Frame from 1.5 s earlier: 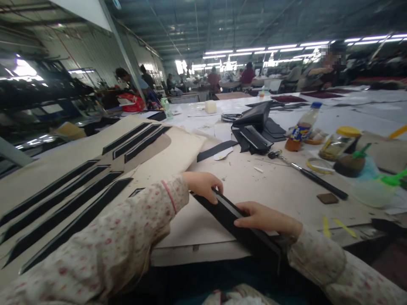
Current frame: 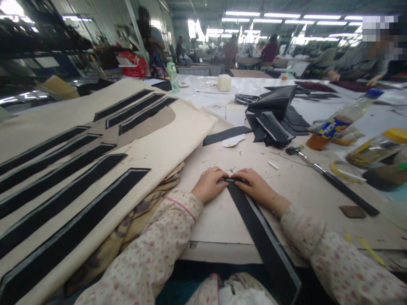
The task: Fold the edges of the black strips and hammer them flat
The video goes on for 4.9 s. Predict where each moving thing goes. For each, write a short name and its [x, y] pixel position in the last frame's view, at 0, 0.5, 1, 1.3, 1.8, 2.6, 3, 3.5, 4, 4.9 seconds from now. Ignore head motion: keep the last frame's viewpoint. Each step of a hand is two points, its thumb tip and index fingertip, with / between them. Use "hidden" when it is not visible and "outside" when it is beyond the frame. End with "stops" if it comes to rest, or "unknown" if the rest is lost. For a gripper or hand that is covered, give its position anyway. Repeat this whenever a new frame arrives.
black strip with glued edges: [258, 227] [258, 228] [257, 227] [258, 229] [258, 228] [259, 228] [259, 226] [261, 220] [235, 204] [241, 207]
left hand: [227, 183]/[230, 178] [228, 185]/[229, 182] [224, 180]/[225, 180] [231, 185]/[237, 173] [232, 186]/[238, 183] [230, 185]/[236, 185] [235, 184]/[235, 180] [238, 180]/[236, 180] [211, 202]/[214, 196] [206, 194]/[211, 196]
right hand: [237, 183]/[230, 179] [237, 185]/[231, 183] [238, 187]/[230, 184] [247, 178]/[238, 177] [247, 181]/[239, 182] [247, 184]/[239, 185] [247, 181]/[242, 175] [255, 214]/[248, 204] [243, 200]/[233, 187] [222, 196]/[214, 196]

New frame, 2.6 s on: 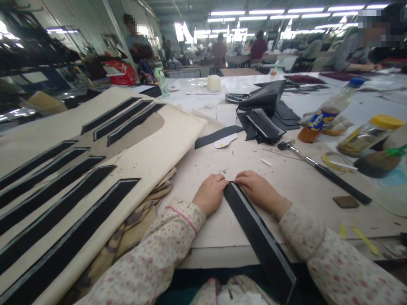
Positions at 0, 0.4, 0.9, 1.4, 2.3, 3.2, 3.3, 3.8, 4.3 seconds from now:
black strip with glued edges: [253, 227] [254, 225] [254, 219] [228, 205] [234, 208] [231, 208] [231, 209] [233, 210] [239, 208]
left hand: [222, 187]/[229, 186] [227, 185]/[228, 181] [227, 181]/[225, 182] [203, 206]/[206, 199] [198, 198]/[204, 199] [205, 204]/[208, 202] [207, 203]/[206, 203] [213, 208]/[219, 207] [226, 205]/[222, 199]
right hand: [239, 184]/[232, 185] [239, 181]/[234, 175] [248, 214]/[241, 204] [236, 201]/[226, 188] [214, 199]/[207, 200] [229, 198]/[219, 196] [232, 200]/[222, 197] [232, 204]/[222, 204] [249, 201]/[238, 195]

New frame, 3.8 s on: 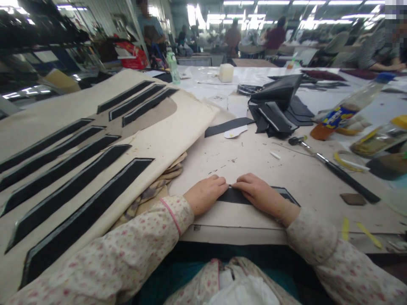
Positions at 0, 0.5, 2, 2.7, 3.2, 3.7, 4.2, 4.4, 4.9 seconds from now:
black strip with glued edges: [240, 196] [246, 195] [253, 196] [251, 195] [247, 194] [246, 194] [244, 194] [241, 205] [231, 217]
left hand: [221, 192]/[227, 193] [234, 191]/[230, 186] [250, 194]/[248, 194] [256, 198]/[258, 198] [263, 196]/[263, 198] [266, 198]/[269, 196] [247, 193]/[255, 181] [232, 207]/[237, 201] [245, 176]/[248, 169]
right hand: [240, 190]/[230, 190] [257, 189]/[246, 183] [275, 191]/[263, 187] [276, 194]/[265, 195] [293, 187]/[282, 183] [286, 195]/[275, 192] [288, 199]/[274, 188] [281, 185]/[270, 172] [254, 177]/[248, 166]

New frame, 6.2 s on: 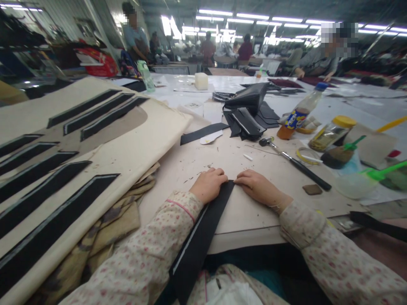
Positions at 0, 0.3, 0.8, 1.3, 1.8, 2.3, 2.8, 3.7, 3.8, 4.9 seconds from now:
black strip with glued edges: [205, 229] [206, 229] [206, 228] [205, 229] [204, 232] [207, 227] [203, 224] [222, 184] [219, 182] [219, 182]
left hand: [221, 182]/[228, 184] [225, 185]/[228, 183] [224, 186]/[226, 177] [223, 185]/[220, 180] [223, 187]/[222, 183] [227, 188]/[222, 183] [230, 193]/[225, 182] [233, 169]/[235, 167] [240, 180]/[242, 179] [239, 185]/[239, 188]
right hand: [240, 185]/[233, 185] [249, 180]/[241, 180] [246, 181]/[238, 182] [229, 184]/[221, 180] [228, 187]/[221, 184] [246, 182]/[239, 183] [238, 188]/[240, 188] [260, 192]/[264, 199] [260, 193]/[263, 197] [257, 186]/[256, 188]

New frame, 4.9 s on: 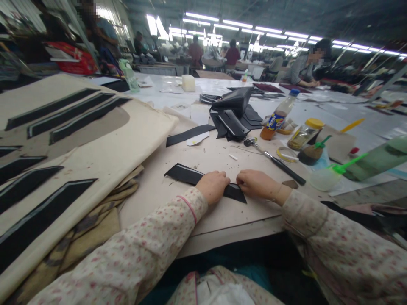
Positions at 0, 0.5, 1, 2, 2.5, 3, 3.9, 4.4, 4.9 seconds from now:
small mallet with black grip: [270, 158] [270, 158] [270, 158] [274, 153] [280, 195] [261, 196] [235, 193] [225, 186] [217, 175]
left hand: [224, 185]/[225, 187] [225, 188]/[225, 190] [233, 190]/[232, 192] [229, 192]/[233, 181] [229, 193]/[228, 194] [221, 200]/[228, 195] [205, 196]/[210, 190] stops
right hand: [241, 185]/[240, 187] [244, 190]/[240, 192] [246, 191]/[241, 193] [275, 159]/[273, 155] [289, 214]/[283, 197] [266, 209]/[262, 193] [244, 204]/[240, 191] [232, 194]/[228, 185] [222, 187]/[220, 175]

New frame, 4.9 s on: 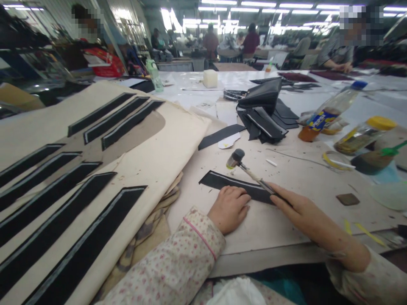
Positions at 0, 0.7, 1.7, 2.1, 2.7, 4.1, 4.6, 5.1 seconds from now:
small mallet with black grip: [266, 186] [262, 186] [238, 180] [240, 172] [234, 183] [308, 190] [326, 221] hidden
right hand: [272, 199]/[264, 185] [269, 200]/[262, 185] [246, 189]/[238, 178] [246, 184]/[241, 172] [243, 188]/[235, 180] [312, 202]/[300, 190] [341, 231]/[327, 217] unknown

